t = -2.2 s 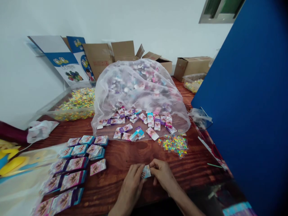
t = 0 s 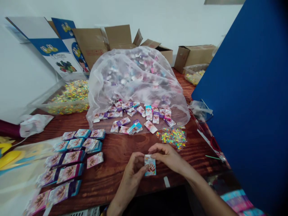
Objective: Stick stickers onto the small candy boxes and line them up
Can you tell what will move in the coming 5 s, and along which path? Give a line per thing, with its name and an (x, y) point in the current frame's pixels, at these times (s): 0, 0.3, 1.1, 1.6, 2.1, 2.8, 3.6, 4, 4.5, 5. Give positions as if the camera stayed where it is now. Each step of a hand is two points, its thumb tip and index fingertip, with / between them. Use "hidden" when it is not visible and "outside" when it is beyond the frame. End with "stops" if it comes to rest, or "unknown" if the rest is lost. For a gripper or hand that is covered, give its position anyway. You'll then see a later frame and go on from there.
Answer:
small light-blue candy box: (150, 166) (151, 166) (151, 168) (152, 173) (120, 185) (88, 153) stops
left hand: (147, 165)/(145, 158) (148, 166)/(146, 159) (149, 167)/(149, 156) (151, 170)/(152, 162) (118, 178)/(119, 169) (93, 177)/(93, 169) (91, 164)/(90, 158) (97, 173)/(95, 164) (110, 173)/(110, 163) (135, 139)/(135, 132)
right hand: (151, 156)/(149, 155) (153, 156)/(149, 157) (155, 160)/(148, 155) (155, 163)/(151, 166) (126, 180)/(124, 178) (99, 160)/(101, 156) (100, 156)/(97, 153) (105, 151)/(104, 148) (135, 155)/(133, 152) (177, 130)/(174, 125)

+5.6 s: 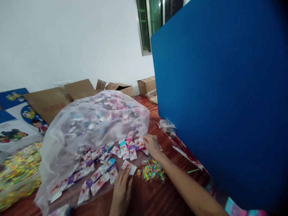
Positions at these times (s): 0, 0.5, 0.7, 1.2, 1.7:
large translucent bag of candy boxes: (94, 137) (91, 137) (90, 137) (90, 141) (93, 141)
left hand: (130, 179)/(131, 169) (127, 144)/(120, 136) (124, 141)/(124, 141) (107, 154)/(106, 154) (108, 158)/(104, 152)
right hand: (145, 140)/(142, 140) (115, 164)/(112, 163) (117, 170)/(116, 166) (122, 176)/(121, 173) (145, 166)/(145, 161)

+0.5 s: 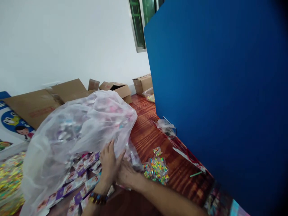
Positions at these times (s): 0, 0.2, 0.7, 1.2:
left hand: (123, 150)/(114, 141) (120, 146)/(120, 146) (101, 161)/(100, 160) (102, 166)/(97, 159)
right hand: (110, 173)/(107, 171) (113, 179)/(111, 175) (118, 186)/(116, 184) (143, 173)/(143, 166)

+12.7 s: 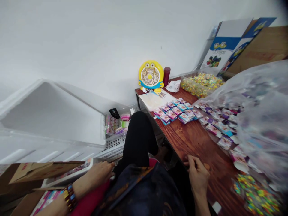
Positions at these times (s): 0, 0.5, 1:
left hand: (111, 172)/(113, 170) (111, 174)/(112, 169) (104, 175)/(114, 169)

